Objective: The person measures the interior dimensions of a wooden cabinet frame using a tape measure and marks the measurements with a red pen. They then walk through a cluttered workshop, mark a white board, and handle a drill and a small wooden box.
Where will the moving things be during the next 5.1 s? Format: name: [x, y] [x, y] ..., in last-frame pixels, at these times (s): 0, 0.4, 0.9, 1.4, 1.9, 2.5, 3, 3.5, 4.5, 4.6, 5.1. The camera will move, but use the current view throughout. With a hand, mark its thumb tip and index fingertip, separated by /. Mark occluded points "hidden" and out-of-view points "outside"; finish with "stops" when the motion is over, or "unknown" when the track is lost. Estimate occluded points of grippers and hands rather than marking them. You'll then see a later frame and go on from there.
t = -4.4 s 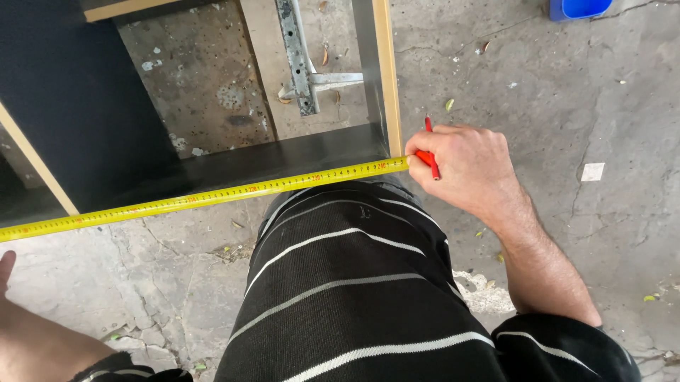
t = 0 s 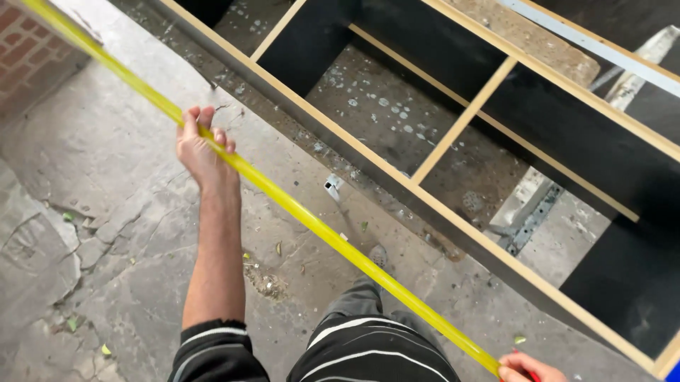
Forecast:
red tape measure with yellow blade: [292, 207] [313, 267] outside outside outside outside outside outside outside outside outside
red pencil: [533, 376] outside outside outside outside outside outside outside outside outside outside
left hand: [181, 115]/[192, 112] [268, 209]/[284, 215] [472, 338]/[474, 353] outside outside outside outside outside outside outside outside
right hand: [505, 369]/[505, 365] outside outside outside outside outside outside outside outside outside outside

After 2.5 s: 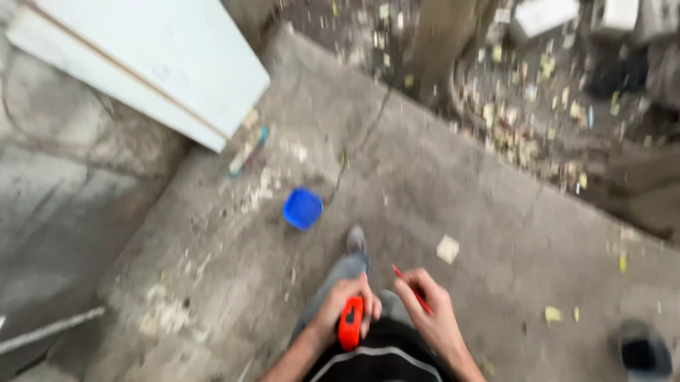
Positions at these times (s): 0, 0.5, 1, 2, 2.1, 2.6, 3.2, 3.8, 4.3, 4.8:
red tape measure with yellow blade: [351, 322] [334, 163] outside outside outside outside outside outside outside outside
red pencil: [413, 291] [395, 135] outside outside outside outside outside outside outside outside
left hand: [360, 271]/[365, 305] [329, 125]/[340, 149] outside outside outside outside outside outside outside outside
right hand: [400, 284]/[403, 287] [383, 128]/[384, 135] outside outside outside outside outside outside outside outside

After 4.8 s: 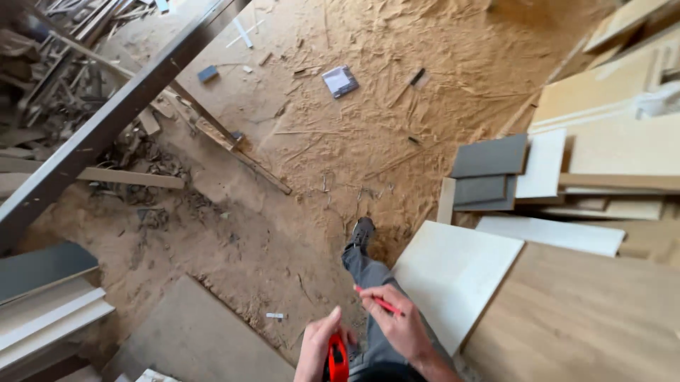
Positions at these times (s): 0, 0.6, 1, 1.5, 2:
red tape measure with yellow blade: [337, 359] [390, 145] [434, 37] outside outside
red pencil: [380, 302] [459, 115] [516, 21] outside outside
left hand: [334, 310]/[343, 343] [404, 110]/[401, 137] [462, 13]/[450, 34] outside outside
right hand: [367, 302]/[364, 294] [448, 108]/[445, 103] [508, 16]/[515, 14] outside outside

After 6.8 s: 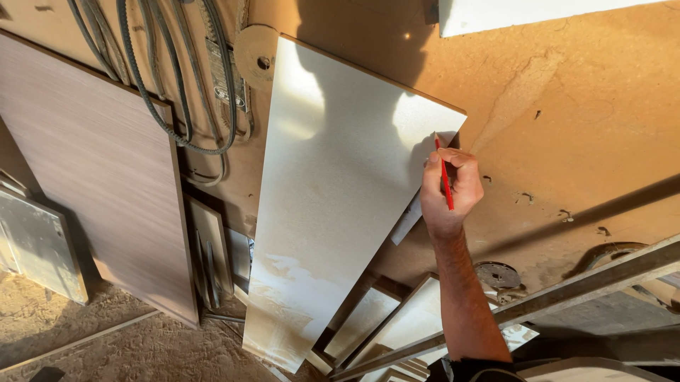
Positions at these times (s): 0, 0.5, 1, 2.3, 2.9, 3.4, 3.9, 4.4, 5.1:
red pencil: [444, 175] [451, 170] [447, 180] [414, 257] [338, 349] outside hidden hidden hidden
right hand: [436, 154]/[443, 157] [442, 151]/[450, 156] [438, 159]/[446, 165] [399, 235]/[407, 232] [313, 338]/[310, 332] outside unknown

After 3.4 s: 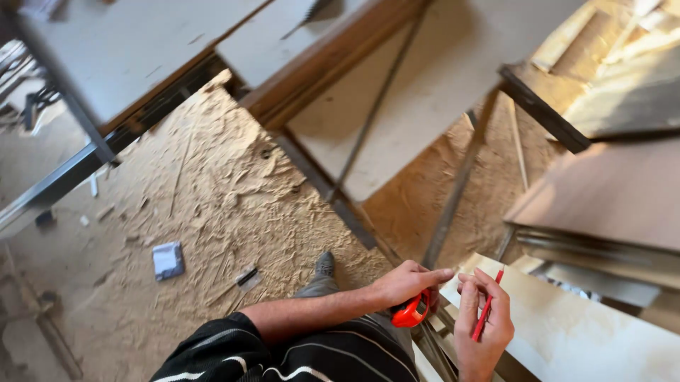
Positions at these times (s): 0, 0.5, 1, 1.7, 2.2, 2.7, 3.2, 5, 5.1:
red tape measure with yellow blade: [411, 311] [173, 295] [71, 241] [26, 184] [139, 271] [314, 352] [427, 308] outside outside
red pencil: [488, 306] [169, 273] [71, 203] [77, 152] [192, 288] outside [470, 338] hidden hidden
left hand: [449, 272]/[432, 302] [163, 243]/[200, 256] [54, 204]/[86, 198] [55, 177]/[72, 180] [163, 273]/[201, 255] [334, 334]/[335, 348] [451, 289]/[442, 297] [607, 231]/[591, 227] [652, 179]/[635, 179]
right hand: [470, 285]/[480, 272] [153, 270]/[160, 254] [54, 220]/[60, 214] [60, 156]/[69, 150] [174, 274]/[183, 277] [349, 379]/[352, 379] [452, 326]/[455, 323] outside outside

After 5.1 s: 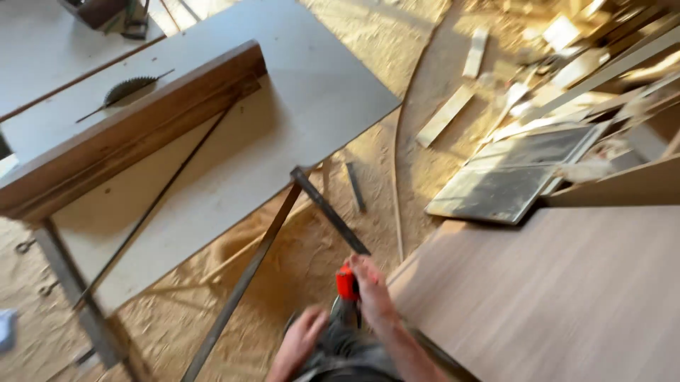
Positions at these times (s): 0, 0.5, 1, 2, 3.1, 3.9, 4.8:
red tape measure with yellow blade: [346, 282] [501, 187] [581, 147] outside outside outside outside
red pencil: hidden hidden [604, 146] outside outside outside outside
left hand: [325, 318]/[325, 310] [417, 198]/[397, 188] [394, 193]/[385, 197] outside outside outside outside
right hand: [358, 256]/[348, 264] [507, 168]/[499, 170] [590, 130]/[578, 138] outside outside outside outside

